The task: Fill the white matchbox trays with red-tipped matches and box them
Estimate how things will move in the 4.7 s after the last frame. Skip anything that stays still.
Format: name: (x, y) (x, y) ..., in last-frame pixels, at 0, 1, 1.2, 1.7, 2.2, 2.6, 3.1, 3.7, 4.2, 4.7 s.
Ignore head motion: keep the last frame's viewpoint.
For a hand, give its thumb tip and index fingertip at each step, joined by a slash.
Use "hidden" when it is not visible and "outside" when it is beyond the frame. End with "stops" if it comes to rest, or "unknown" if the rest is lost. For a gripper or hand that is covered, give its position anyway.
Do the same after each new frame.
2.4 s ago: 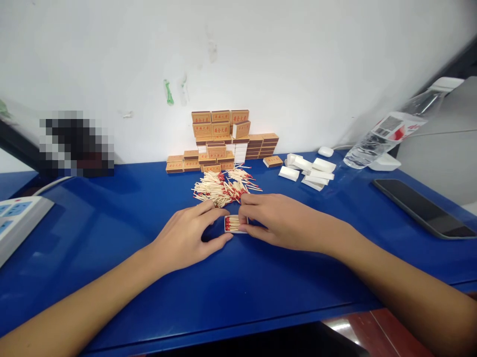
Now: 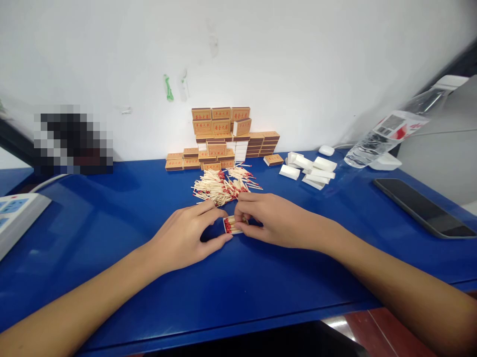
red-tipped match: hidden hidden hidden (251, 194) (258, 197) (236, 221) hidden hidden hidden hidden
left hand: (230, 233)/(227, 222) (228, 233)/(226, 221) (228, 233)/(228, 221) (229, 233)/(226, 222) (227, 233)/(226, 220) (228, 233)/(224, 222) (228, 232)/(224, 221) (230, 237)/(221, 223) (232, 244)/(229, 235) (231, 237)/(227, 217)
right hand: (237, 225)/(240, 228) (241, 220)/(238, 225) (244, 216)/(241, 221) (261, 191)/(257, 194) (259, 197)/(259, 201) (237, 211)/(238, 216) (241, 212)/(242, 215) (248, 201)/(250, 204) (292, 177)/(291, 178) (265, 162)/(280, 159)

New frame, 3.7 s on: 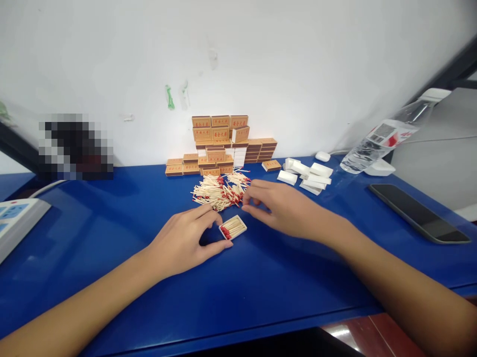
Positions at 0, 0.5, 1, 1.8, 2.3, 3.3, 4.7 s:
white matchbox tray: (233, 228) (234, 230) (237, 226) (237, 226) (235, 221) (241, 201) (242, 204)
brown printed matchbox sleeve: (271, 166) (271, 166) (270, 165) (231, 209) (220, 202) (218, 201) (220, 205)
left hand: (230, 242)/(221, 228) (232, 249)/(228, 240) (230, 243)/(226, 222) (225, 228)/(223, 203) (218, 214)/(216, 188) (214, 209)/(214, 190) (219, 217)/(219, 195)
right hand: (247, 206)/(249, 209) (290, 182)/(289, 183) (264, 167)/(279, 165) (229, 224)/(246, 215) (229, 231)/(250, 220) (249, 211)/(248, 198) (235, 206)/(238, 202)

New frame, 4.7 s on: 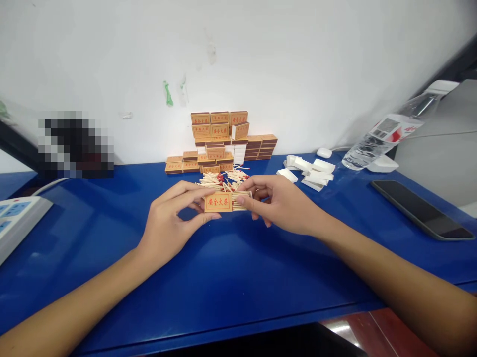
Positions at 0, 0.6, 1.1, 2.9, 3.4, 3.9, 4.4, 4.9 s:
brown printed matchbox sleeve: (218, 202) (219, 198) (221, 199) (173, 156) stops
left hand: (218, 214)/(218, 192) (220, 214)/(213, 183) (218, 214)/(216, 184) (232, 207)/(239, 196) (257, 250)/(263, 244) (254, 252)/(264, 246) (259, 249)/(261, 243) unknown
right hand: (233, 203)/(237, 200) (235, 186)/(238, 187) (236, 184)/(227, 182) (230, 244)/(211, 233) unknown

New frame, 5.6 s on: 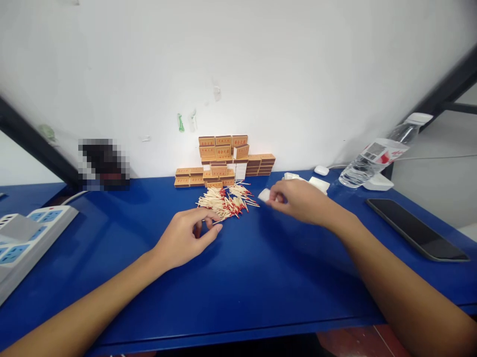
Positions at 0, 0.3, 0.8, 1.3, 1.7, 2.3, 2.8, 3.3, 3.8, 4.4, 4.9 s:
white matchbox tray: (267, 196) (227, 243) (226, 243) (227, 241) (226, 242) (227, 242) (229, 242) (229, 241) stops
bunch of red-tipped matches: hidden hidden (237, 201) (241, 202) (245, 206) (251, 211) (253, 212) (253, 211) (253, 210) (249, 208) (232, 235)
left hand: (220, 227)/(220, 223) (229, 256)/(225, 232) (224, 255)/(223, 240) (224, 252)/(222, 240) (225, 251)/(223, 239) (225, 251)/(221, 237) (224, 252)/(223, 237) (224, 252)/(223, 237) (223, 251)/(223, 237) (227, 245)/(224, 232) (227, 246)/(223, 235)
right hand: (271, 203)/(274, 207) (240, 242)/(242, 246) (243, 195)/(232, 203) (244, 199)/(236, 204) (248, 207)/(248, 208) (251, 215)/(254, 213) (257, 216)/(258, 215) (255, 215)/(259, 216) (255, 212)/(257, 213) (247, 211)/(252, 215) (232, 241)/(236, 232)

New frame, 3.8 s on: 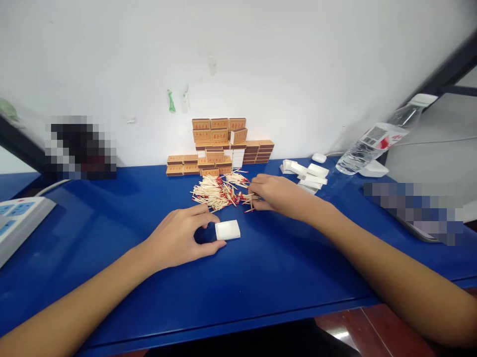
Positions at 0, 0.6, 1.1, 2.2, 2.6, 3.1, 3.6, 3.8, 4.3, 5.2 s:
bunch of red-tipped matches: (251, 198) (247, 196) (230, 224) (226, 225) (227, 226) (227, 229) (229, 230) stops
right hand: (253, 201)/(256, 201) (246, 199)/(250, 203) (231, 230)/(235, 221) (238, 225)/(235, 227) (237, 222)/(239, 225) (230, 225)/(228, 226) (230, 227)/(231, 228) (228, 229)/(229, 229) (228, 224)/(232, 225) (227, 230)/(231, 231)

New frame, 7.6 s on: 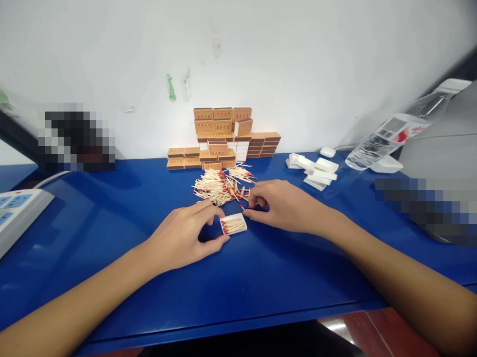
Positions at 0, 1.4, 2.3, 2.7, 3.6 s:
a few red-tipped matches: (244, 207) (246, 203) (233, 219) (233, 220) (234, 226)
left hand: (223, 234)/(222, 223) (224, 230)/(221, 218) (231, 240)/(220, 235) (231, 236)/(213, 232) (235, 244)/(214, 229)
right hand: (246, 211)/(255, 211) (251, 204)/(255, 208) (237, 221)/(242, 226) (235, 210)/(249, 221) (247, 198)/(252, 201)

